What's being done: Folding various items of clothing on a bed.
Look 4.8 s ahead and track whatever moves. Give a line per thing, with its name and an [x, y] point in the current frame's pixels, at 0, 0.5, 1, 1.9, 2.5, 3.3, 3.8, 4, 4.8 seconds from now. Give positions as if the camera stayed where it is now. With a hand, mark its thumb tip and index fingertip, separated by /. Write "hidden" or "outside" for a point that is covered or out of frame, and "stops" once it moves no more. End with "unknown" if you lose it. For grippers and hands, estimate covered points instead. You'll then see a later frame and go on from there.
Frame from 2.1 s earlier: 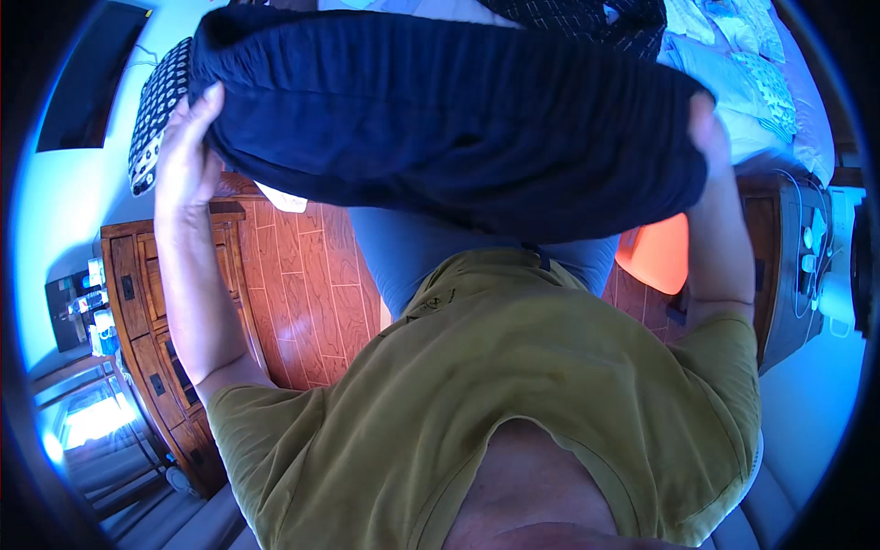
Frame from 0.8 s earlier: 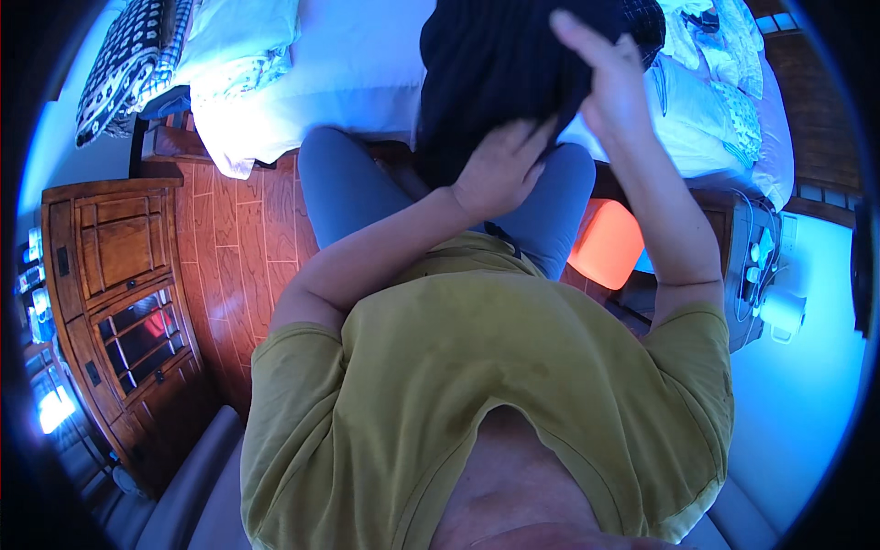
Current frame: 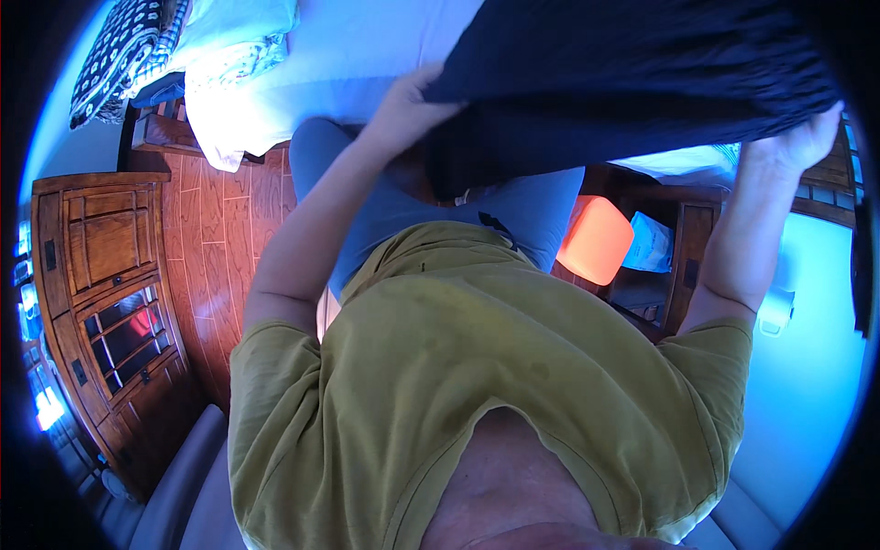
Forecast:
black skirt: [612, 82] [582, 54] outside [419, 42] [403, 43] stops
left hand: [476, 114]/[468, 64] outside unknown

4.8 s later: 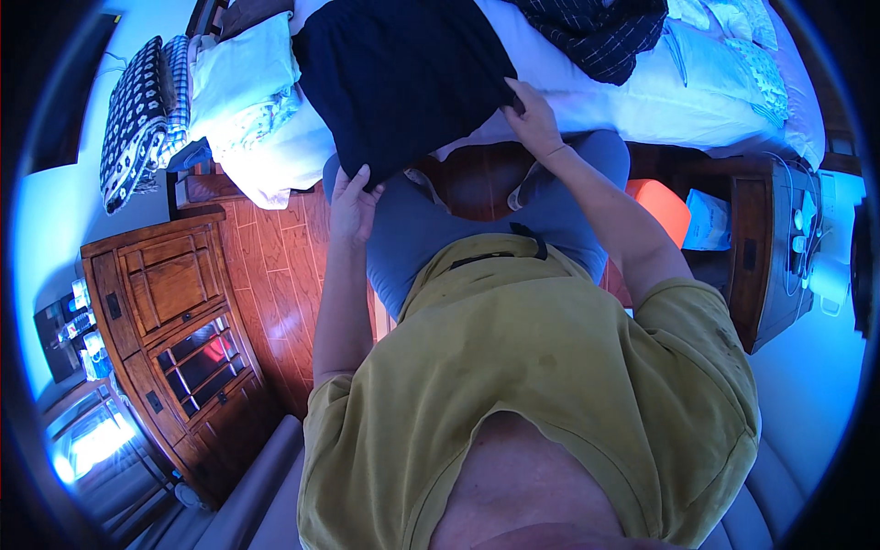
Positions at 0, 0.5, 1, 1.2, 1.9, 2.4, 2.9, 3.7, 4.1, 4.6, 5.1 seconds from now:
black skirt: [404, 77] [404, 79] [391, 74] [406, 124] outside [429, 91] [431, 35] [420, 42] [422, 39] [428, 54] [438, 73]
left hand: [361, 166]/[359, 149] [358, 170]/[349, 153] [182, 201]/[135, 140] [101, 142]/[92, 73] [207, 45]/[196, 22] [331, 198]/[323, 171] [332, 16]/[308, 9] [350, 82]/[322, 76] [356, 111]/[333, 94] [398, 21]/[376, 2] [411, 44]/[410, 56]
right hand: [506, 105]/[509, 75] [519, 104]/[520, 87] [645, 14]/outside unknown

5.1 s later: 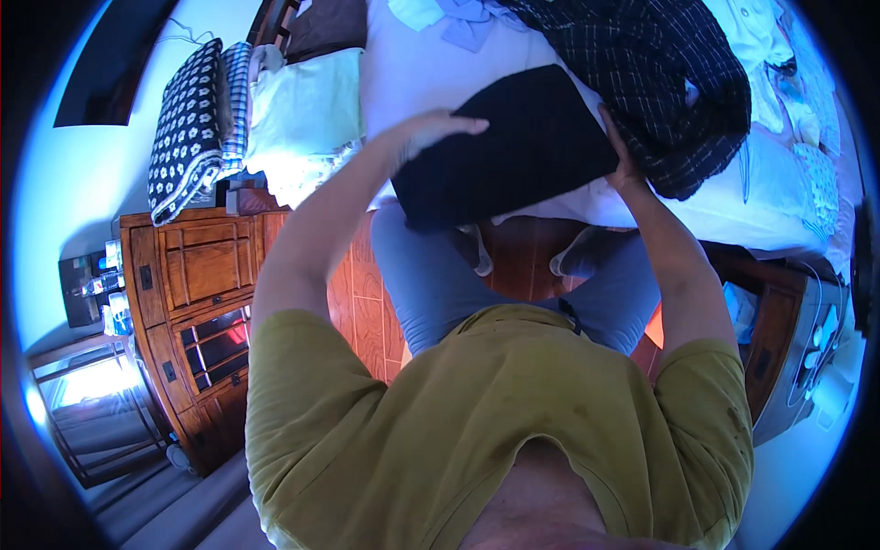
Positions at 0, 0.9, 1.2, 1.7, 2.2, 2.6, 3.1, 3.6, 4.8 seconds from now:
black skirt: [506, 148] [306, 34] [331, 24] [318, 19] stops
dark checked tweed jacket: [657, 82] [657, 82] [657, 82] [657, 82] [633, 81] [556, 104] [558, 150] [551, 200] [577, 214]
left hand: [484, 124]/[481, 127] [267, 48]/[253, 41] [293, 18]/[282, 3] [541, 72]/[552, 45] [591, 83]/[589, 62] [478, 190]/[477, 176] [494, 234]/[490, 221] [482, 211]/[497, 200] [497, 309]/[501, 288]
right hand: [595, 135]/[603, 103] [597, 140]/[597, 109] [609, 147]/[609, 116] [587, 140]/[591, 114] [582, 134]/[591, 112] [622, 140]/[619, 126] [641, 188]/[620, 182] [622, 223]/[597, 216] [674, 232]/[654, 217]

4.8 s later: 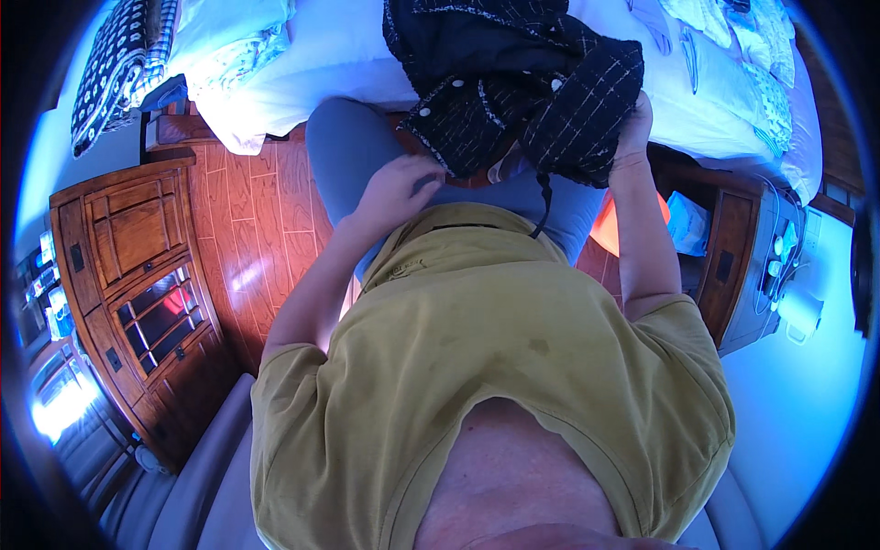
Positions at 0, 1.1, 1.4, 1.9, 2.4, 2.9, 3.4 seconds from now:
dark checked tweed jacket: [520, 85] [453, 88] [408, 97] [382, 165] [454, 168] [514, 183] [382, 108]
left hand: [439, 185]/[442, 163] [414, 165]/[421, 151] [370, 105]/[392, 114] [338, 233]/[345, 198] [548, 317]/[537, 279] [535, 304]/[556, 262] [211, 67]/[233, 29]
right hand: [628, 93]/[605, 77] [482, 200]/[440, 187] [385, 241]/[360, 217] [352, 114]/[346, 111] [382, 153]/[372, 152] [481, 138]/[471, 136] [524, 140]/[514, 127]

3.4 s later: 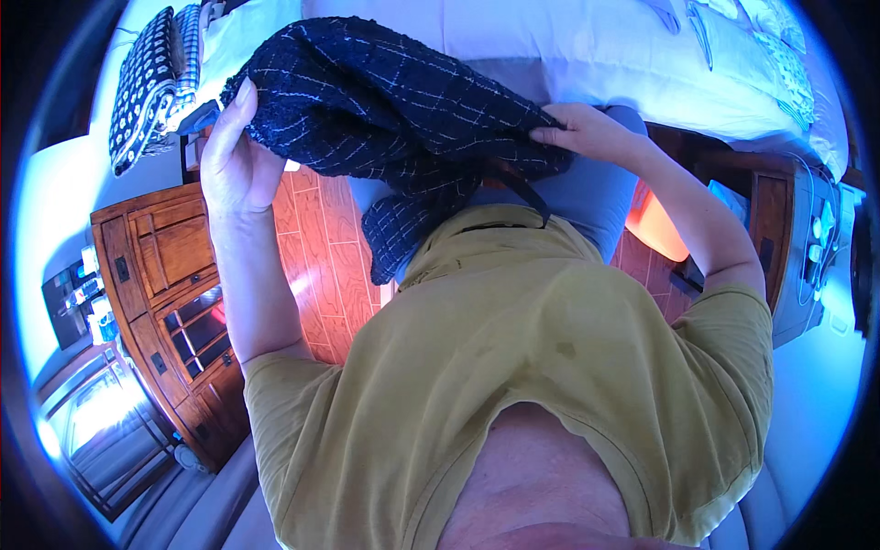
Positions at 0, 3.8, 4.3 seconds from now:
dark checked tweed jacket: [392, 117] hidden outside

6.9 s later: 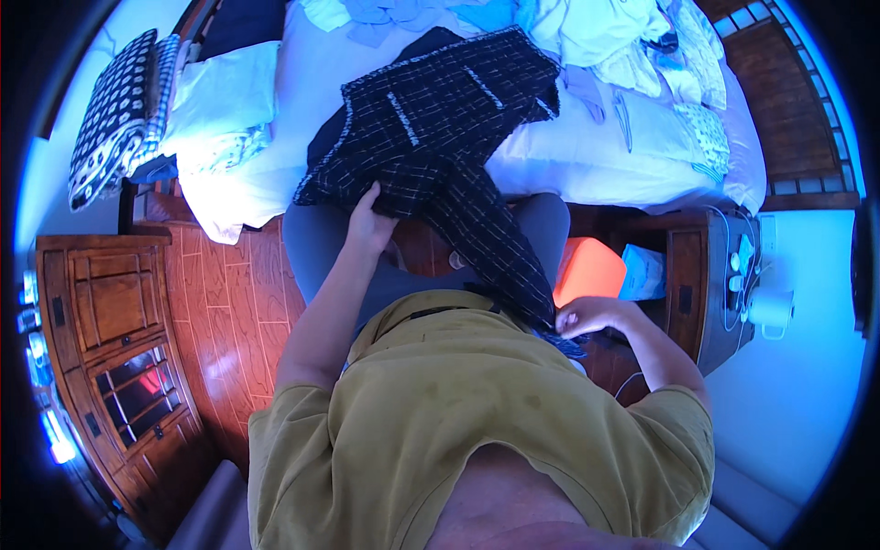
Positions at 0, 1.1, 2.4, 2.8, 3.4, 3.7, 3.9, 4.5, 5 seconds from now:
dark checked tweed jacket: [433, 137] [486, 142] [437, 106] [437, 124] [442, 126] [440, 125] [442, 122] [435, 118] [431, 125]
left hand: [376, 181]/[388, 175] [309, 83]/[348, 79] [354, 188]/[358, 180] [360, 175]/[361, 164] [351, 177]/[356, 168] [335, 174]/[353, 165] [342, 174]/[352, 164] [345, 175]/[358, 167] [336, 172]/[348, 163]
right hand: [567, 330]/[565, 329] outside [586, 143]/[588, 139] [507, 273]/[503, 252] [513, 187]/[508, 197] [461, 172]/[459, 183] [580, 80]/[557, 78] [497, 191]/[485, 187] [457, 27]/[419, 13]

